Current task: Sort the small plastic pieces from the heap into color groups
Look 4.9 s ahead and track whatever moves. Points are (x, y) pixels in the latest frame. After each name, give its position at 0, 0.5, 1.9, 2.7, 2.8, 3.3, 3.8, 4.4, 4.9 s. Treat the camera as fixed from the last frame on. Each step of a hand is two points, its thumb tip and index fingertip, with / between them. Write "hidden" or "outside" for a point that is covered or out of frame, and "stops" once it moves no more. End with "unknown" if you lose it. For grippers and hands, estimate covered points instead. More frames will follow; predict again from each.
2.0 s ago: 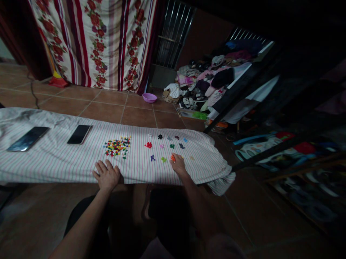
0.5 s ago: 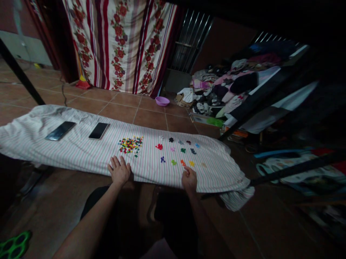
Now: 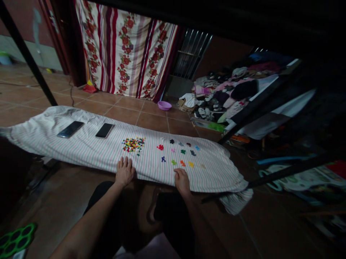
small green plastic piece: (138, 155) (138, 155) (138, 155) (139, 155) (139, 154) (165, 149) (185, 152) (185, 151) hidden
left hand: (132, 168)/(130, 160) (129, 167)/(130, 160) (123, 149)/(120, 144) stops
right hand: (177, 174)/(173, 172) (172, 176)/(168, 171) (156, 165)/(152, 165) (140, 156)/(140, 155) (141, 156)/(141, 155) (165, 152)/(164, 150) (188, 154)/(185, 152) (188, 153)/(184, 151) (187, 156)/(185, 151)

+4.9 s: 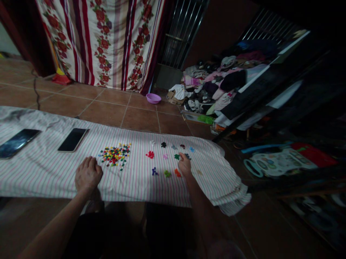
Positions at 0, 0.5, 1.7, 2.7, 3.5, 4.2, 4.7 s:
small green plastic piece: (121, 169) (121, 169) (120, 168) (129, 166) (173, 157) (179, 155) (179, 156)

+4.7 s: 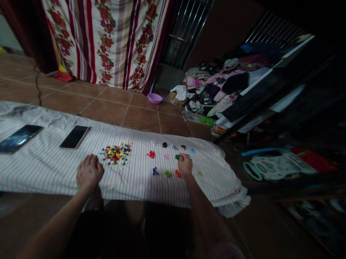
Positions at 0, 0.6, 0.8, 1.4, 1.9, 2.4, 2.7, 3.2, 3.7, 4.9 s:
small dark green plastic piece: hidden hidden hidden (127, 156) (127, 157) (131, 160) (139, 159) (162, 157) (180, 159) hidden
right hand: (182, 158)/(178, 155) (161, 157)/(156, 155) (149, 160)/(144, 159) (132, 160)/(125, 158) (130, 160)/(125, 159) (133, 163)/(130, 161) (141, 163)/(138, 161) (163, 160)/(161, 157) (183, 162)/(181, 159) (183, 161)/(181, 158)

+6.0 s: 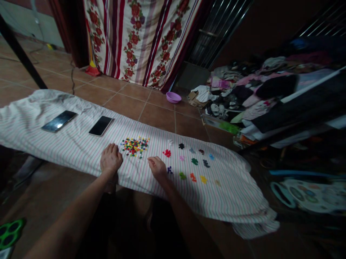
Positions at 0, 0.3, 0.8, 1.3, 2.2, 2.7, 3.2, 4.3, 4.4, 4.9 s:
small dark gray plastic piece: (140, 158) (140, 158) (140, 158) (142, 160) (164, 161) (193, 163) (202, 163) hidden hidden hidden
right hand: (150, 161)/(147, 161) (144, 161)/(140, 158) (142, 161)/(139, 158) (143, 161)/(141, 160) (166, 165)/(162, 162) (194, 167)/(189, 162) (202, 168)/(198, 162) (188, 161)/(184, 156) (180, 160)/(176, 156) (156, 163)/(151, 160)

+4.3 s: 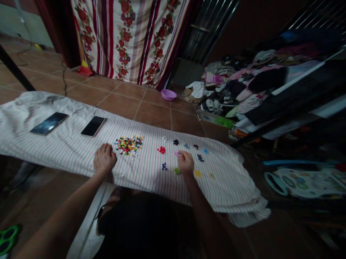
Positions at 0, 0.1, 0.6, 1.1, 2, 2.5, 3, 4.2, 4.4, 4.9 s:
small beige plastic piece: hidden hidden (133, 156) (133, 156) (137, 156) (155, 162) (188, 170) (213, 173) hidden hidden
right hand: (182, 156)/(178, 152) (174, 156)/(170, 152) (151, 160)/(145, 158) (136, 159)/(132, 156) (137, 158)/(136, 157) (157, 168)/(154, 162) (189, 173)/(186, 169) (214, 178)/(212, 172) (184, 178)/(182, 172) (166, 173)/(165, 166)

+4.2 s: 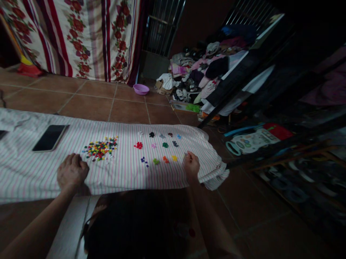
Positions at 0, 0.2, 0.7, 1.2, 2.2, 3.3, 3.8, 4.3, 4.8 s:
small dark blue plastic piece: (147, 166) (147, 166) (144, 164) (143, 160) (140, 161) hidden hidden hidden hidden
right hand: (187, 158)/(185, 154) (162, 166)/(160, 161) (146, 166)/(144, 159) (141, 162)/(140, 157) (138, 161)/(136, 158) (139, 162)/(139, 158) (117, 161)/(113, 159) (112, 157)/(112, 156) (114, 158)/(111, 156)

